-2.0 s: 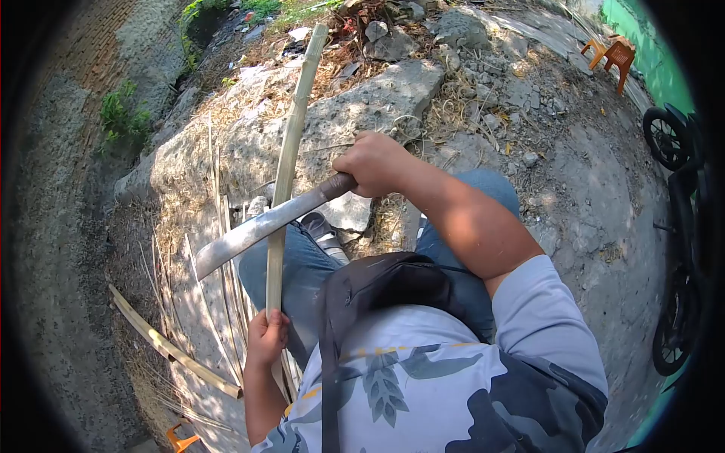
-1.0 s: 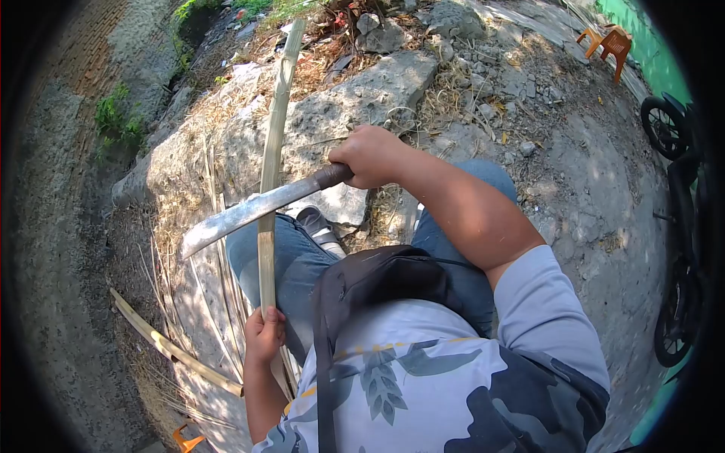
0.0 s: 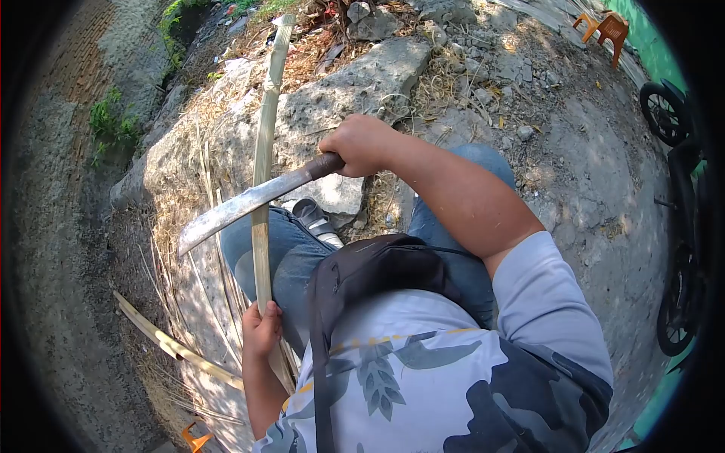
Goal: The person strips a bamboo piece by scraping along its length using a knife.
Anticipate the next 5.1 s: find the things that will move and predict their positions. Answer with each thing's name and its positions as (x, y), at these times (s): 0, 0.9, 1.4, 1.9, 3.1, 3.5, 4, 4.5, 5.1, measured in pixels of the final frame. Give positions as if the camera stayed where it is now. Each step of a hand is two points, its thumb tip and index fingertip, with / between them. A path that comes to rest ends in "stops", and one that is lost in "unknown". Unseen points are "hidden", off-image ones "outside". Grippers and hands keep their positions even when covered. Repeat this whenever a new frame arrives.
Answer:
machete with a brown handle: (262, 195) (267, 193) (265, 199) (262, 162) (261, 165) (265, 239) (257, 201) (262, 155) (258, 182)
long pale green bamboo strip: (264, 156) (265, 159) (275, 161) (280, 156) (277, 153) (275, 154) (266, 149) (268, 156) (264, 149)
left hand: (270, 300)/(276, 311) (284, 305)/(279, 312) (273, 299)/(277, 312) (271, 299)/(278, 313) (270, 297)/(278, 310) stops
right hand: (341, 167)/(340, 158) (347, 155)/(343, 146) (341, 164)/(338, 157) (351, 149)/(349, 141) (350, 146)/(349, 140) (334, 184)/(330, 178) (338, 167)/(338, 159) (348, 140)/(350, 131) (342, 156)/(343, 148)

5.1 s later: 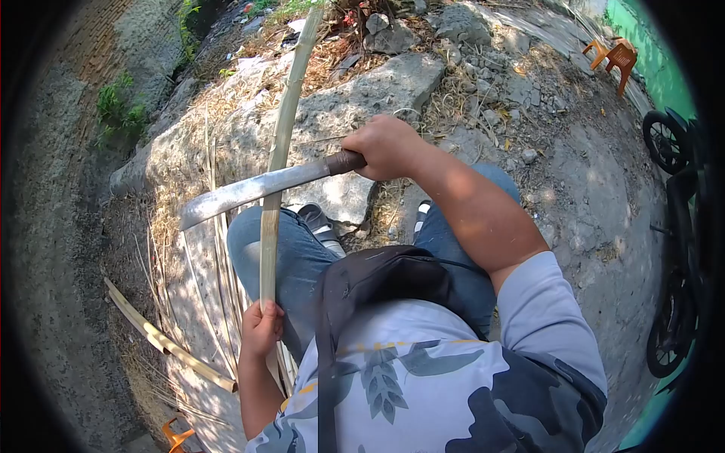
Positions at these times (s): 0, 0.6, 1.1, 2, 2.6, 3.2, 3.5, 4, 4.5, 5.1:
machete with a brown handle: (273, 182) (276, 186) (277, 185) (276, 185) (273, 149) (274, 156) (275, 171) (278, 166) (274, 207) (282, 191)
right hand: (358, 165)/(361, 157) (365, 164)/(362, 157) (363, 166)/(360, 158) (360, 164)/(359, 158) (362, 149)/(364, 141) (363, 154)/(363, 149) (363, 164)/(360, 156) (365, 155)/(365, 148) (355, 181)/(354, 174) (365, 161)/(364, 153)

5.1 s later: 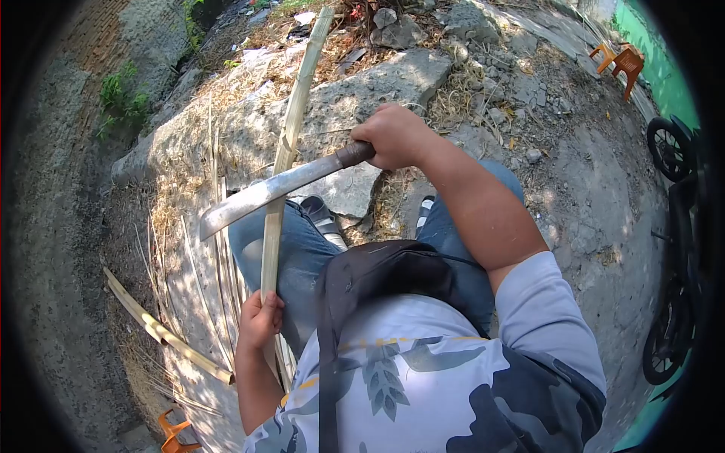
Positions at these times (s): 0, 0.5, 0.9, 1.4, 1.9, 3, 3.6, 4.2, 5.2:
machete with a brown handle: (287, 181) (276, 196) (285, 143) (278, 174) (278, 174) (284, 141) (281, 187) (277, 198) (276, 190)
right hand: (371, 153)/(370, 146) (357, 172)/(356, 164) (369, 149)/(371, 140) (362, 164)/(363, 155) (367, 164)/(363, 153) (375, 145)/(370, 136) (362, 162)/(362, 154) (360, 175)/(357, 168) (362, 170)/(359, 162)

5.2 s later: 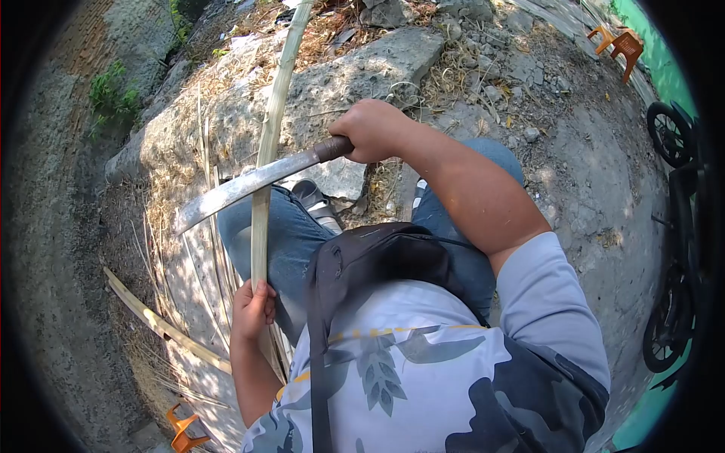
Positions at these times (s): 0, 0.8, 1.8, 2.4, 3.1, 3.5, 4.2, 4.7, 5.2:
machete with a brown handle: (263, 177) (256, 161) (261, 175) (261, 175) (260, 159) (265, 158) stops

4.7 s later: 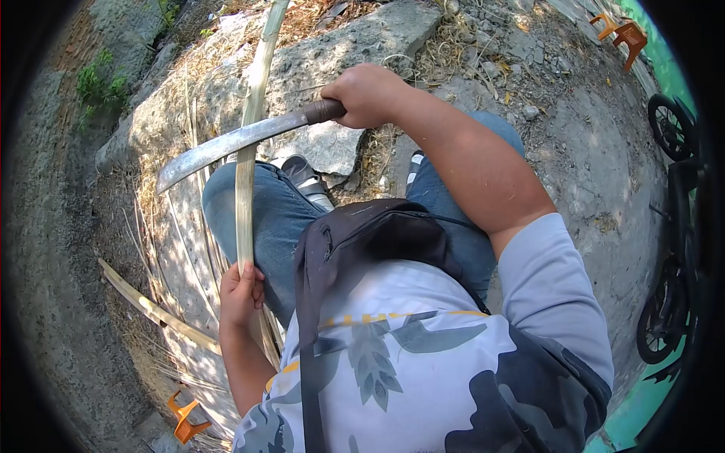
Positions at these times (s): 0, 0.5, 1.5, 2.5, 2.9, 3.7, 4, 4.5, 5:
machete with a brown handle: (250, 135) (251, 134) (251, 134) (251, 133) (250, 134) (248, 134) (248, 134) (226, 138) (247, 103)
long pale green bamboo strip: (250, 121) (250, 120) (249, 121) (249, 121) (249, 120) (247, 120) (245, 124) (227, 128) (254, 125)
right hand: (340, 115)/(337, 109) (342, 112)/(339, 106) (342, 113)/(338, 108) (342, 113)/(337, 107) (342, 115)/(337, 110) (334, 121)/(335, 111) (333, 122)/(333, 112) (322, 128)/(320, 119) (338, 102)/(339, 92)

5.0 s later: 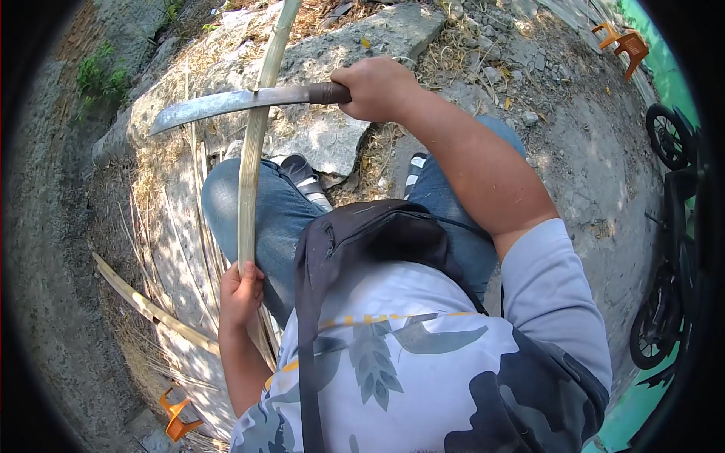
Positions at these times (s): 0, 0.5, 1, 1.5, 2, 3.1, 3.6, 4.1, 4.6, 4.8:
machete with a brown handle: (252, 99) (253, 95) (252, 92) (254, 165) (257, 165) (266, 82) (256, 153) (262, 75) (260, 146) (252, 59)
long pale green bamboo strip: (257, 121) (258, 116) (262, 113) (265, 112) (269, 111) (267, 109) (272, 117) (268, 108) (274, 107) (264, 100)
right hand: (343, 101)/(344, 92) (351, 97)/(348, 89) (349, 97)/(348, 90) (343, 113)/(339, 106) (346, 123)/(341, 116) (353, 94)/(360, 81) (350, 117)/(344, 106) (354, 97)/(356, 84) (349, 112)/(347, 98) (348, 86)/(353, 75)

